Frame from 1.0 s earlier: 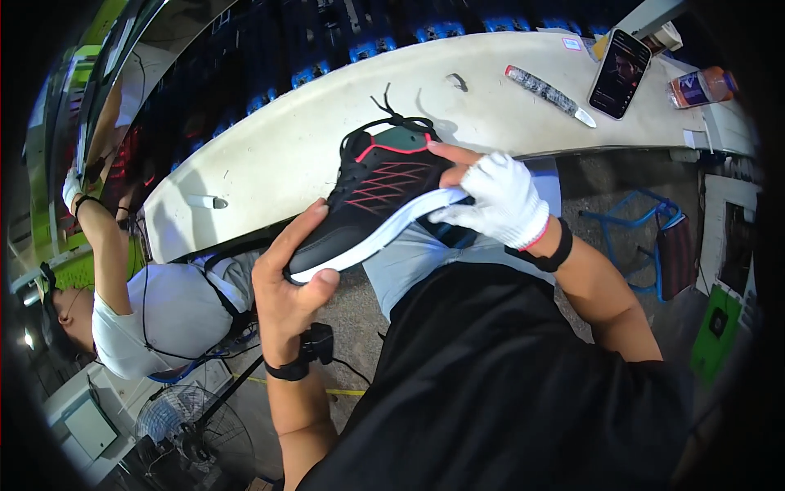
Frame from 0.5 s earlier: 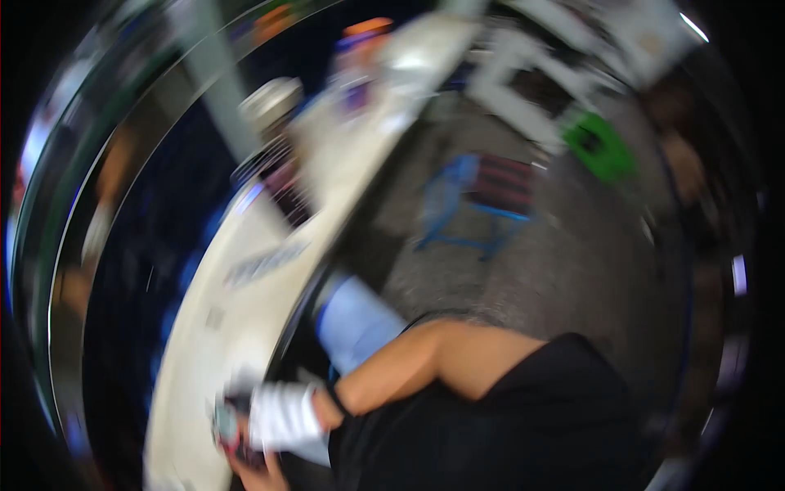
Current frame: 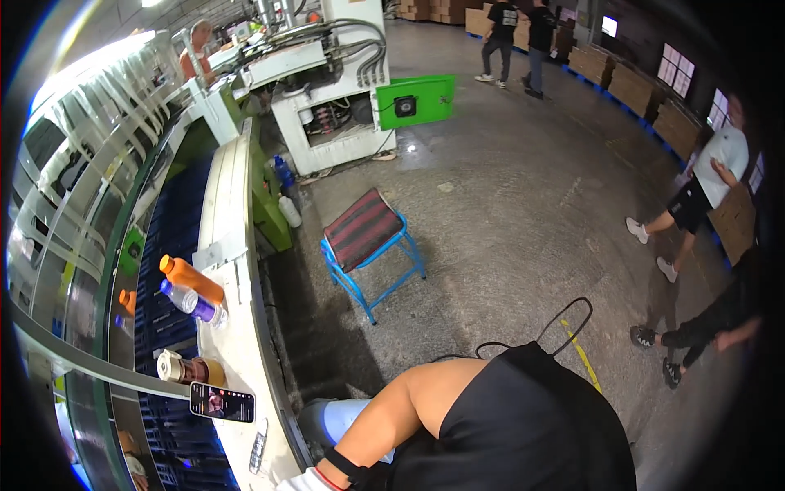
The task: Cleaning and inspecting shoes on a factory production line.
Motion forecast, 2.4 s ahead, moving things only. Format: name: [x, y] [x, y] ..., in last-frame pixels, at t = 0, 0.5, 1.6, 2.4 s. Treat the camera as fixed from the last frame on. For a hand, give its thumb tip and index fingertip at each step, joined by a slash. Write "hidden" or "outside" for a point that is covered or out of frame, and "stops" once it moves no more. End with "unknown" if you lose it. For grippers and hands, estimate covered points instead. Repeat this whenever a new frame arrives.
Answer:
left hand: outside [308, 415]/[278, 416] [332, 486]/outside outside
right hand: outside [299, 460]/[267, 430] outside/[282, 483] [255, 473]/[258, 481]

